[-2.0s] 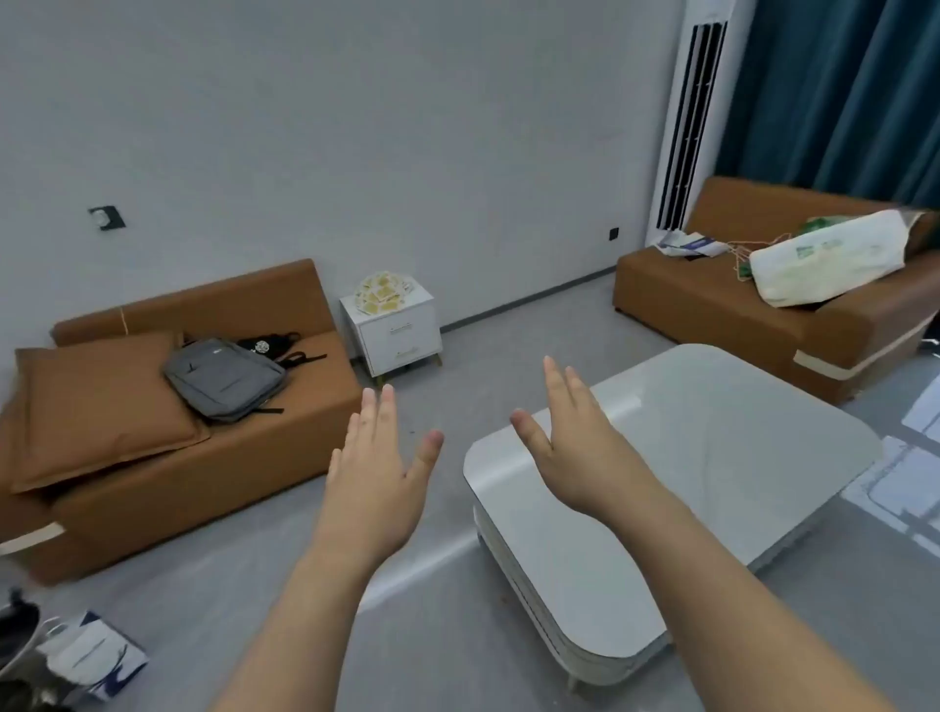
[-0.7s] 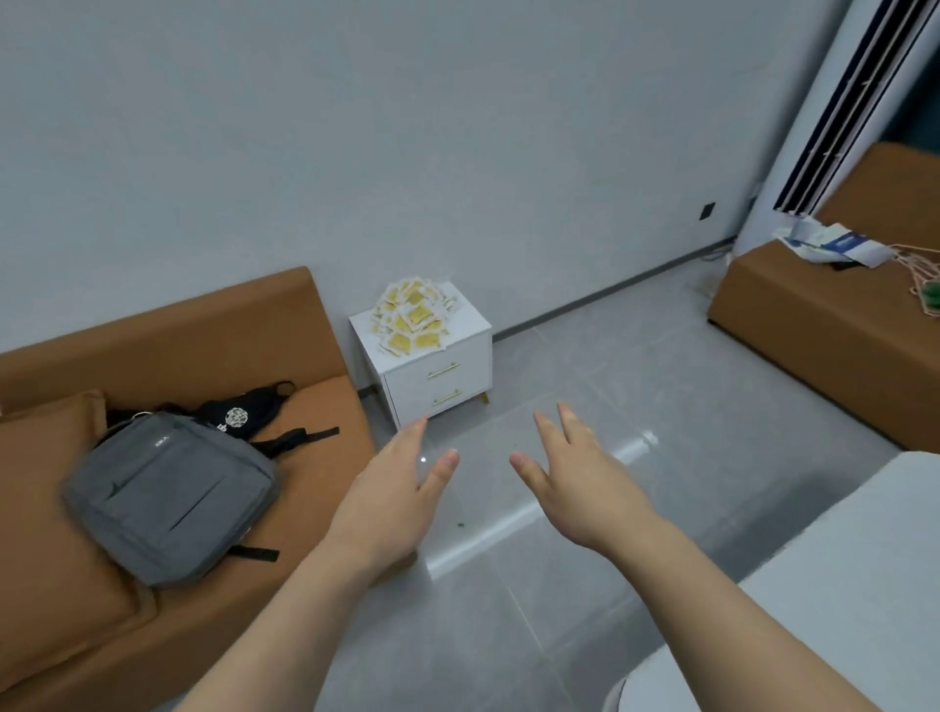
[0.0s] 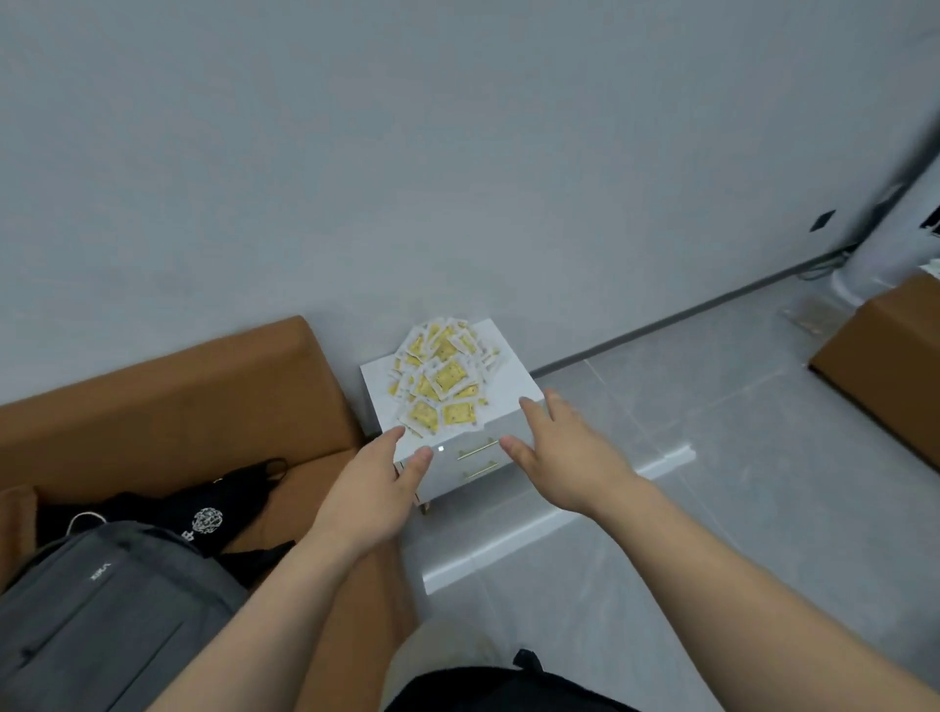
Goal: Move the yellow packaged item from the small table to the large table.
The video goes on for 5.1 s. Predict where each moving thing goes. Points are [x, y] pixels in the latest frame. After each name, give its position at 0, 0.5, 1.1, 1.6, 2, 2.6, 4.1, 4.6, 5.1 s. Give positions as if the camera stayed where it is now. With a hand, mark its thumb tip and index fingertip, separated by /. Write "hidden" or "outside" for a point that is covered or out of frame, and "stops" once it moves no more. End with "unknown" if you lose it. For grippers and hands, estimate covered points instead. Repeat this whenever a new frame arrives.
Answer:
bunch of yellow packets: hidden [453, 388] [453, 388] [453, 388] [454, 389] [456, 385] [462, 385] [463, 391] [473, 387]
left hand: [425, 445]/[398, 420] [409, 353]/[392, 346] [431, 398]/[407, 391] [435, 409]/[403, 399] [435, 406]/[400, 409] [427, 397]/[415, 403] [423, 371]/[417, 383] stops
right hand: [505, 433]/[525, 394] [459, 355]/[478, 338] [465, 394]/[476, 389] [455, 408]/[477, 392] [459, 403]/[481, 395] [463, 383]/[472, 392] [477, 383]/[470, 383] [478, 386]/[473, 391] [491, 384]/[484, 389]

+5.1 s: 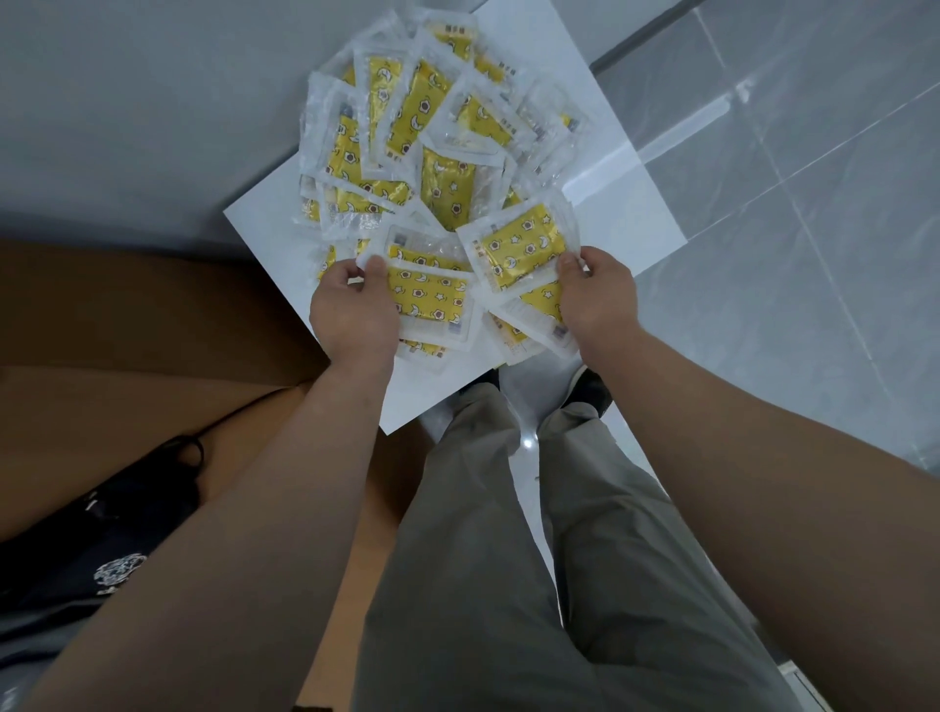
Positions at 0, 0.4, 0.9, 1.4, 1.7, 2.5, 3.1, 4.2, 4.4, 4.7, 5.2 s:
bunch of yellow packets: [423, 291] [429, 291] [423, 294] [404, 280] [473, 242] hidden hidden outside outside outside outside
bunch of yellow packets: [523, 261] [547, 263] [592, 250] [660, 200] [913, 146] hidden hidden outside outside outside outside
left hand: [370, 251]/[370, 271] [374, 247]/[373, 264] [361, 236]/[361, 253] [298, 163]/[307, 200] [345, 11]/[342, 88] unknown
right hand: [571, 251]/[554, 266] [604, 247]/[586, 259] [661, 233]/[633, 252] [780, 187]/[725, 216] outside unknown

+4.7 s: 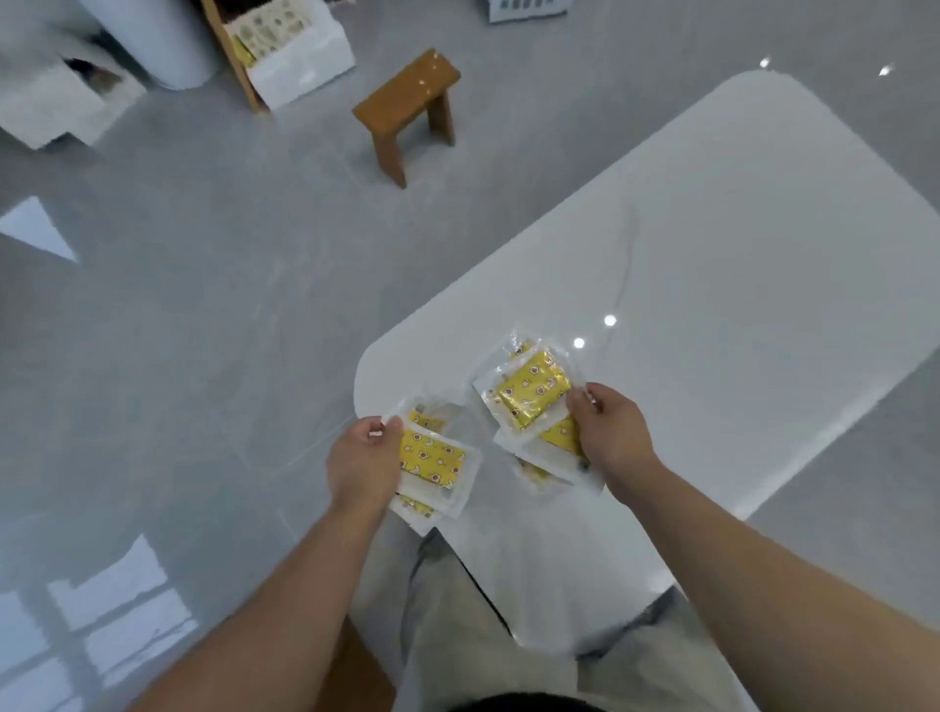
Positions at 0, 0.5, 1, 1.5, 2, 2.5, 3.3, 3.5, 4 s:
bunch of yellow packets: [430, 460] [403, 404] [402, 396] [405, 397] [405, 397] hidden hidden hidden hidden
bunch of yellow packets: [533, 404] [476, 389] [456, 373] [453, 374] [467, 377] [467, 377] hidden hidden hidden
left hand: [393, 417]/[397, 436] [396, 375]/[392, 384] [408, 385]/[394, 370] [401, 417]/[403, 396] [455, 448]/[459, 433] outside/[850, 698] outside outside outside
right hand: [580, 397]/[575, 423] [506, 387]/[495, 392] [484, 371]/[477, 375] [481, 372]/[493, 383] [541, 423]/[532, 452] outside outside outside outside

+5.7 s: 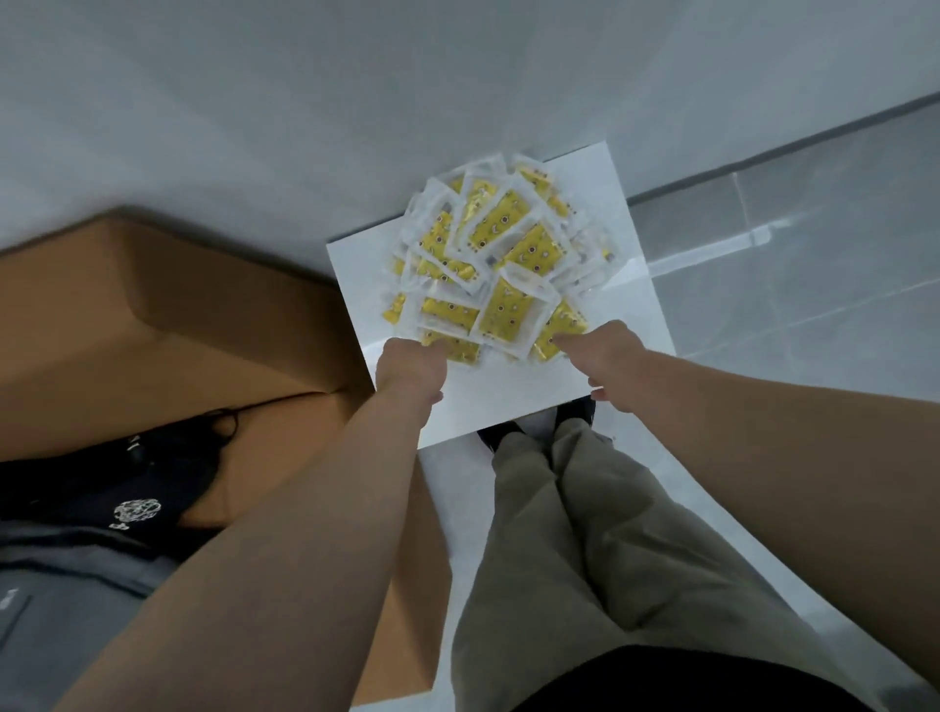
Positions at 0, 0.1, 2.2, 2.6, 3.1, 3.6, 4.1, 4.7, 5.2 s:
bunch of yellow packets: [445, 301] [445, 301] [440, 273] [426, 289] [399, 265] [465, 163] [727, 206] outside outside
bunch of yellow packets: [521, 308] [521, 308] [521, 286] [543, 295] [586, 267] [829, 150] outside outside outside
right hand: [554, 335]/[580, 349] [541, 320]/[592, 335] [544, 269]/[556, 266] [575, 288]/[587, 286] [622, 261]/[641, 245] outside outside outside outside

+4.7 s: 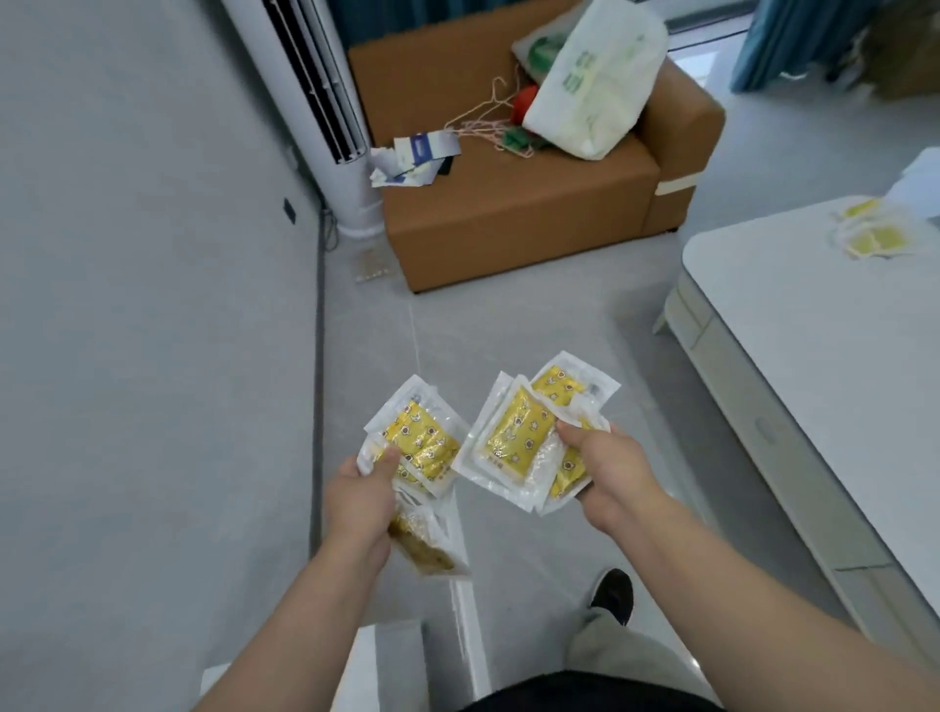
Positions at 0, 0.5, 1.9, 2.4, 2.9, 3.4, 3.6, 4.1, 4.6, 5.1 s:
bunch of yellow packets: [416, 461] [602, 296] [847, 217] [858, 244] [907, 296] [889, 291] [885, 290] [885, 290] [885, 290] hidden
bunch of yellow packets: [533, 430] [701, 306] [903, 254] [895, 289] [924, 280] [924, 280] [924, 280] [924, 280] [924, 280] hidden
left hand: [397, 450]/[398, 448] [610, 254]/[610, 255] [880, 173]/[885, 172] [893, 201]/[889, 207] outside/[913, 266] [904, 244]/[895, 257] [886, 234]/[883, 238] [855, 170]/[855, 173] [665, 174]/[663, 176] [594, 291]/[596, 291]
right hand: [553, 430]/[560, 418] [748, 277]/[758, 268] [934, 228]/outside [922, 253]/outside outside outside/[939, 289] outside [907, 200]/[890, 202] [725, 159]/[717, 167] [593, 241]/[602, 255]

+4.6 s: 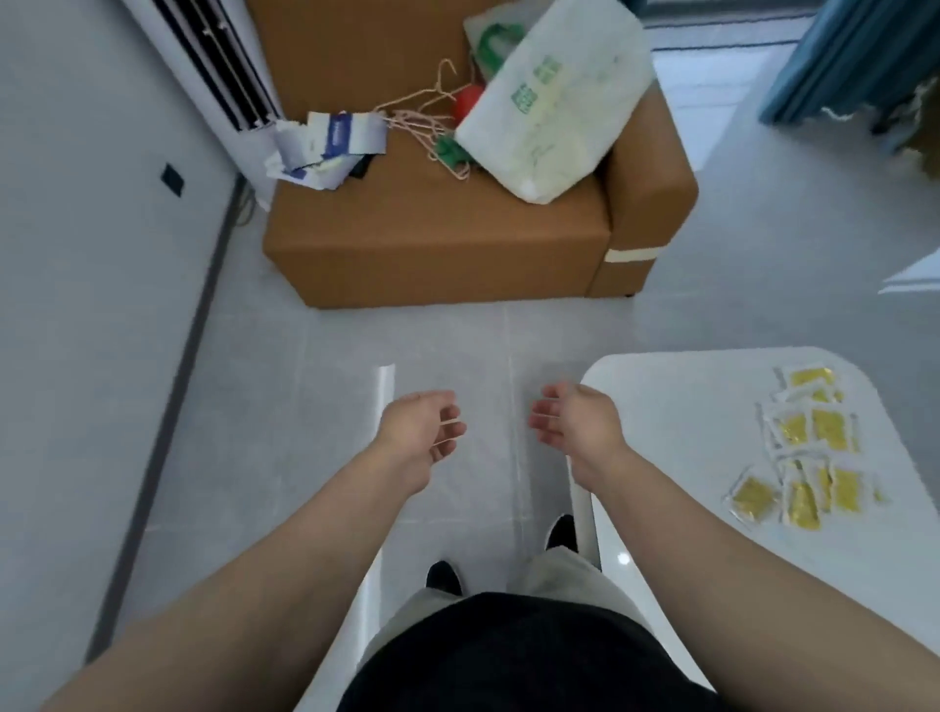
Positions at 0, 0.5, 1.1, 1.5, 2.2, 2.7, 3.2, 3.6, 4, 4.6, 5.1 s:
left hand: [452, 400]/[452, 400] [204, 651]/[210, 649] outside outside outside outside outside outside outside outside outside
right hand: [559, 388]/[543, 398] [266, 528]/[278, 552] outside outside outside outside outside outside outside outside outside

